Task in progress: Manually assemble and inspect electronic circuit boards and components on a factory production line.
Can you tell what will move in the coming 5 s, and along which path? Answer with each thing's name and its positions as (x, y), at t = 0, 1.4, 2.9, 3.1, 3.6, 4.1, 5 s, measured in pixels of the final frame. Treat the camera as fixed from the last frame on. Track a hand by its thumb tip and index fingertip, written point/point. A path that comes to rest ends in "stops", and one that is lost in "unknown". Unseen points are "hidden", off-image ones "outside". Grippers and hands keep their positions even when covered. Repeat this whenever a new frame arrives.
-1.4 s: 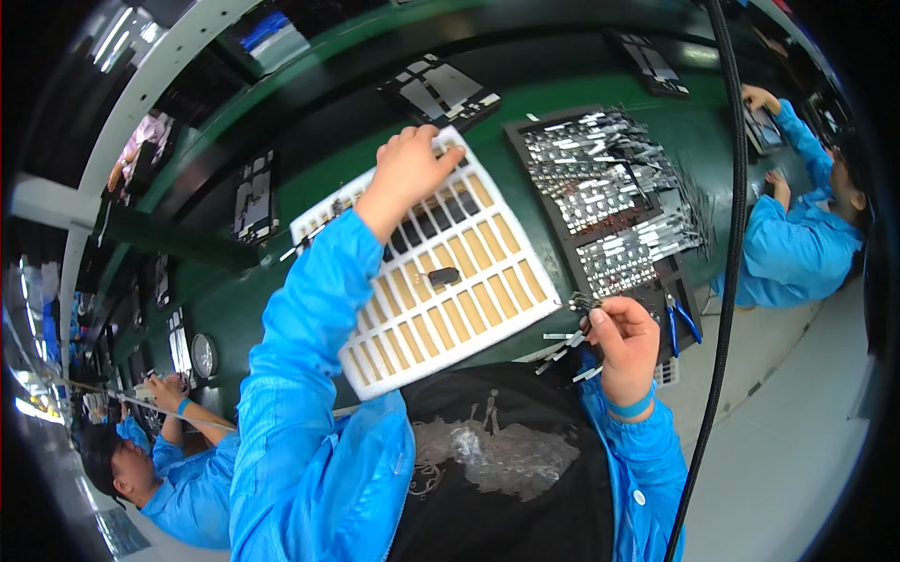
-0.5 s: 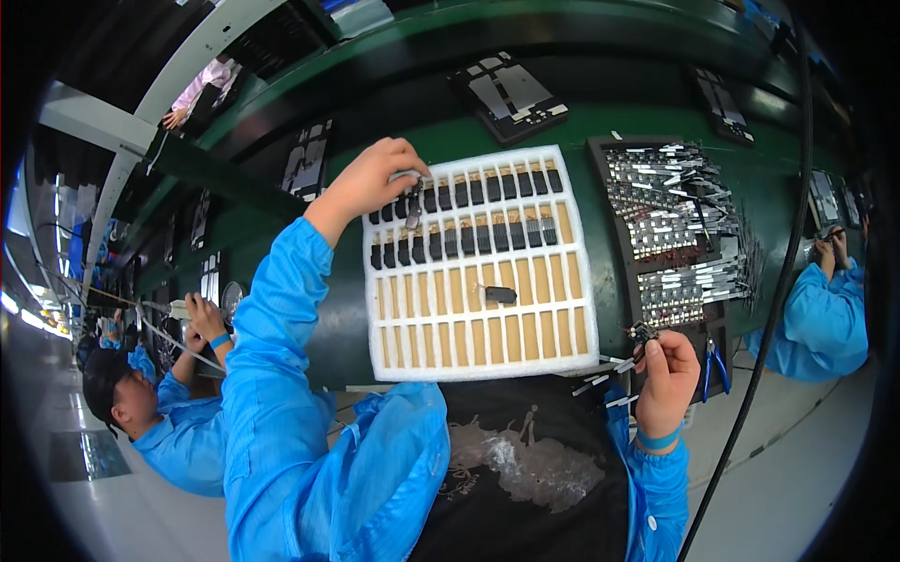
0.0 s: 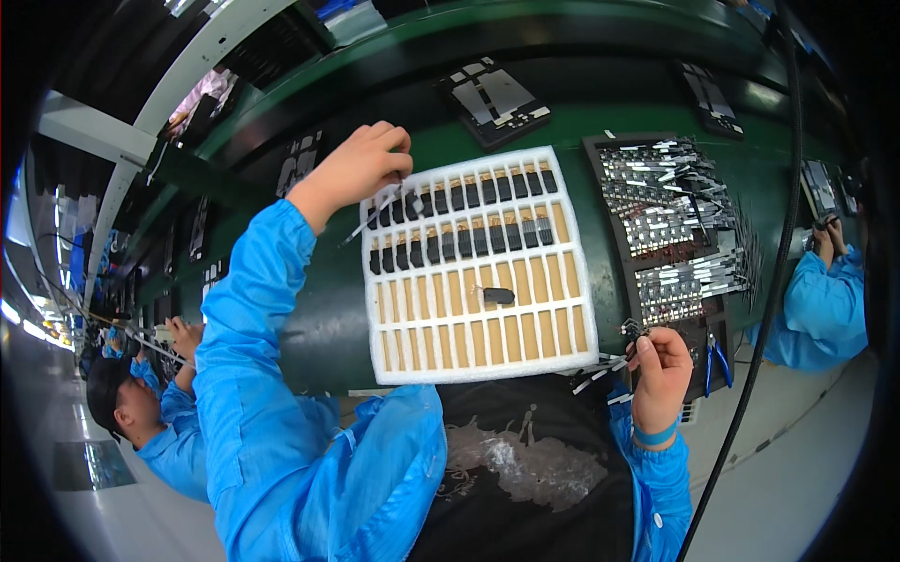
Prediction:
bunch of small circuit boards with ribbon cables: (634, 330) (620, 337) (595, 337) (594, 330) (591, 324) (616, 322) (650, 356)
small circuit board with ribbon cable: hidden hidden (697, 372) (709, 378) (688, 360) (709, 387) (655, 366)
left hand: (394, 180)/(400, 174) (623, 381)/(640, 297) (600, 338)/(616, 373) (595, 328)/(613, 366) (591, 318)/(614, 361) (633, 337)/(610, 365) (662, 410)/(641, 400)
right hand: (642, 340)/(642, 335) (628, 354)/(636, 345) (697, 372)/(709, 370) (713, 386)/(718, 384) (685, 368)/(696, 356) (705, 395)/(720, 392) (658, 377)/(671, 364)

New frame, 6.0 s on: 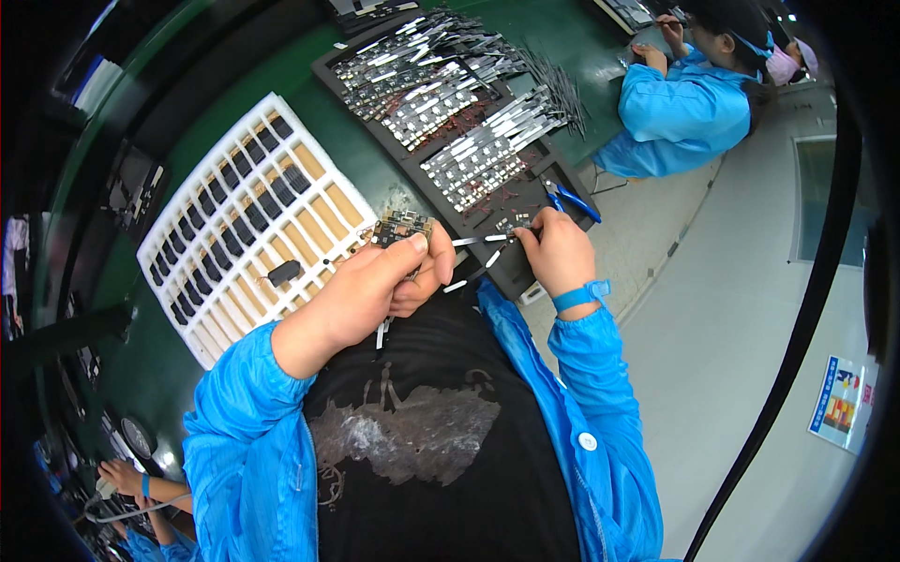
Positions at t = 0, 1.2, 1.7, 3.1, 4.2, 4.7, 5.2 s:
bunch of small circuit boards with ribbon cables: (402, 229) (390, 227) (388, 229) (391, 246) (390, 268) (393, 265) (381, 261)
pair of small circuit boards with ribbon cables: (515, 225) (503, 236) (504, 237) (416, 256) hidden hidden hidden
left hand: (424, 231)/(442, 277) (411, 226)/(429, 274) (409, 236)/(430, 272) (373, 258)/(436, 284) (401, 278)/(416, 324) (394, 271)/(436, 291) (358, 298)/(412, 318)
right hand: (525, 229)/(543, 228) (513, 237)/(513, 224) (509, 243)/(515, 228) (422, 261)/(445, 250) (423, 274)/(432, 255) (437, 260)/(443, 253) (409, 278)/(418, 271)

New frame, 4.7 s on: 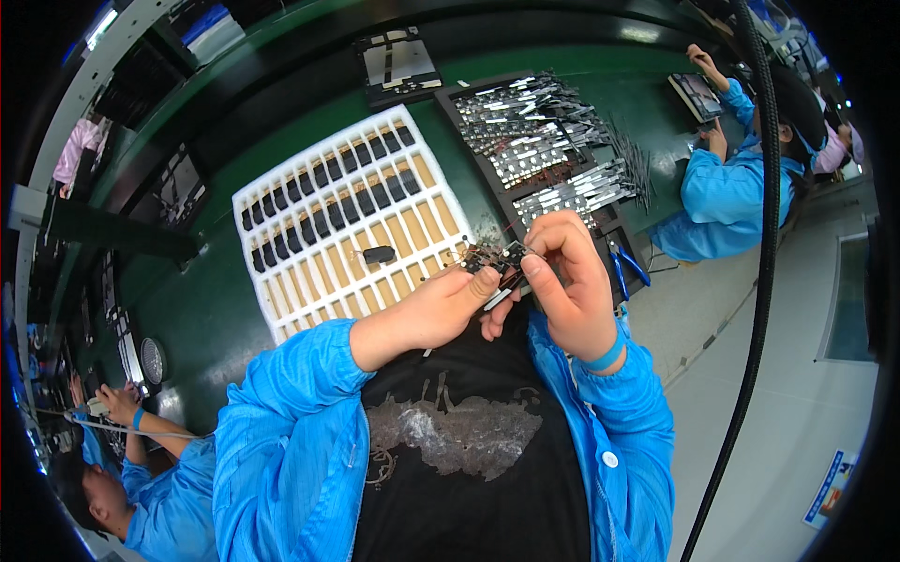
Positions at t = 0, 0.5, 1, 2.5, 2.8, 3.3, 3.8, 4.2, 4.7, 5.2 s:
bunch of small circuit boards with ribbon cables: (489, 260) (483, 252) (476, 252) (270, 263) (302, 260) (291, 260) (280, 266) (273, 271) (276, 264) (278, 265)
small circuit board with ribbon cable: hidden hidden hidden hidden (330, 270) (331, 265) (322, 277) stops
small black speaker module: (378, 254) (378, 254) (378, 254) hidden (393, 251) (390, 275) hidden hidden hidden hidden
left hand: (492, 262)/(512, 298) (463, 269)/(487, 317) (479, 268)/(505, 306) (299, 272)/(305, 269) (343, 275)/(356, 273) (345, 273)/(350, 275) (335, 280)/(330, 293) (330, 287)/(322, 295) (316, 285)/(317, 300) (316, 280)/(322, 293)
right hand: (528, 261)/(534, 256) (504, 269)/(512, 266) (501, 270)/(510, 261) (391, 276)/(387, 266) (388, 255)/(387, 245) (378, 261)/(368, 259) (373, 278)/(360, 264) (366, 291)/(348, 270) (364, 310)/(345, 278) (368, 300)/(351, 275)

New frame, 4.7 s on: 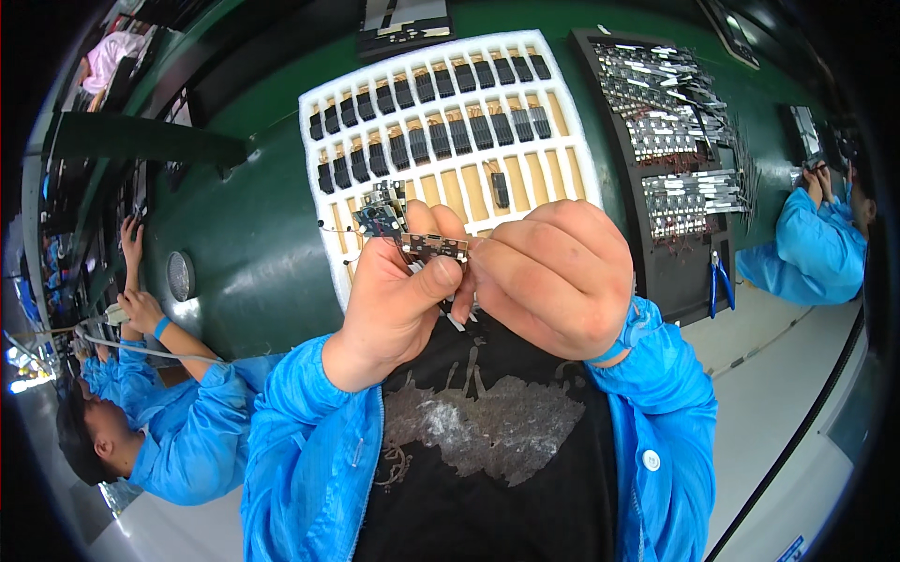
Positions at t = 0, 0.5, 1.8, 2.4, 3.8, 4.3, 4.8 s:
bunch of small circuit boards with ribbon cables: (382, 211) (386, 213) (380, 208) (371, 217) (369, 225) (375, 224) (398, 210)
small circuit board with ribbon cable: (436, 247) (438, 241) (442, 233) (448, 238) (449, 238) (452, 245) (464, 253)
small black speaker module: hidden hidden (508, 259) (517, 263) (514, 258) (515, 259) (470, 288)
left hand: (448, 256)/(433, 266) (447, 248)/(441, 257) (450, 240)/(444, 246) (454, 252)/(443, 254) (457, 248)/(449, 253) (460, 256)/(456, 262) (466, 263)/(447, 266)
right hand: (493, 287)/(488, 251) (500, 275)/(494, 247) (490, 259)/(492, 247) (494, 265)/(498, 251) (507, 250)/(502, 249) (502, 267)/(504, 265) (500, 275)/(493, 260)

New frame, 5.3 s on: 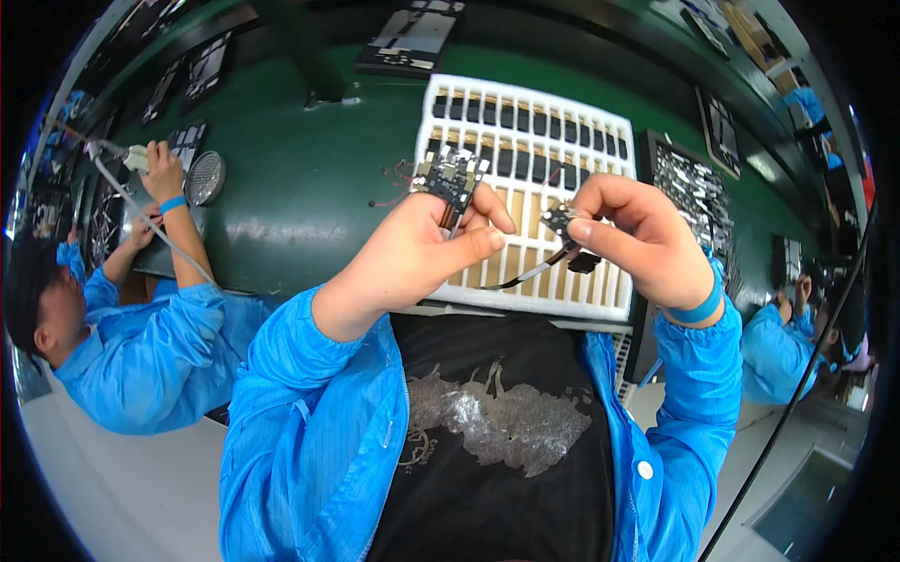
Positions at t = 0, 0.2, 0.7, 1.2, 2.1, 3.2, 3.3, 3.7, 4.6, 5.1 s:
bunch of small circuit boards with ribbon cables: (450, 173) (399, 183) (344, 234) (371, 242) (450, 254) (518, 228) (508, 208) (492, 176) (515, 154) (514, 154)
small circuit board with ribbon cable: (564, 222) (574, 143) outside (430, 31) hidden hidden hidden hidden hidden hidden
small black speaker module: (585, 260) (598, 210) outside hidden hidden hidden hidden hidden hidden hidden
left hand: (504, 239)/(505, 226) (441, 224)/(464, 225) (356, 246)/(397, 249) (369, 262)/(405, 258) (467, 265)/(472, 306) (530, 234)/(556, 270) (515, 212)/(550, 250) (495, 178)/(535, 213) (520, 157)/(551, 190) (516, 156)/(551, 187)
right hand: (573, 228)/(580, 236) (589, 138)/(589, 151) outside (405, 38)/(404, 37) (474, 258)/(464, 259) (598, 228)/(609, 220) (596, 228)/(611, 225) (577, 228)/(592, 222) (580, 233)/(596, 225) (576, 232)/(588, 226)

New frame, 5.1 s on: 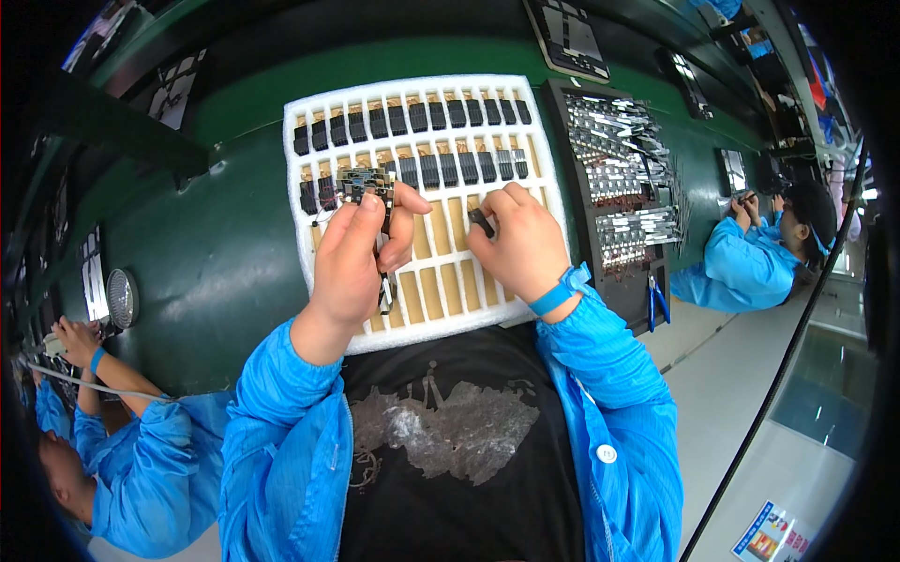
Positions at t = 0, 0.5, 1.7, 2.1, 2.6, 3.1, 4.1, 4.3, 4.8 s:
bunch of small circuit boards with ribbon cables: (366, 187) (357, 197) (377, 230) (402, 250) (381, 247) (385, 248) (374, 258) (375, 252) (375, 248)
small black speaker module: (481, 222) (457, 175) stops
small black speaker module: hidden hidden (474, 219) (497, 293) (492, 293) stops
left hand: (367, 190)/(424, 207) (361, 199)/(414, 214) (391, 237)/(431, 251) (438, 272)/(454, 265) (444, 289)/(434, 275) (434, 283)/(436, 273) (430, 286)/(432, 267) (427, 282)/(431, 265) (428, 279)/(428, 264)
right hand: (481, 227)/(493, 216) (461, 186)/(471, 172) (477, 225)/(469, 198) (491, 269)/(487, 260) (470, 294)/(465, 286) (467, 291)/(462, 291) (465, 290)/(465, 286) stops

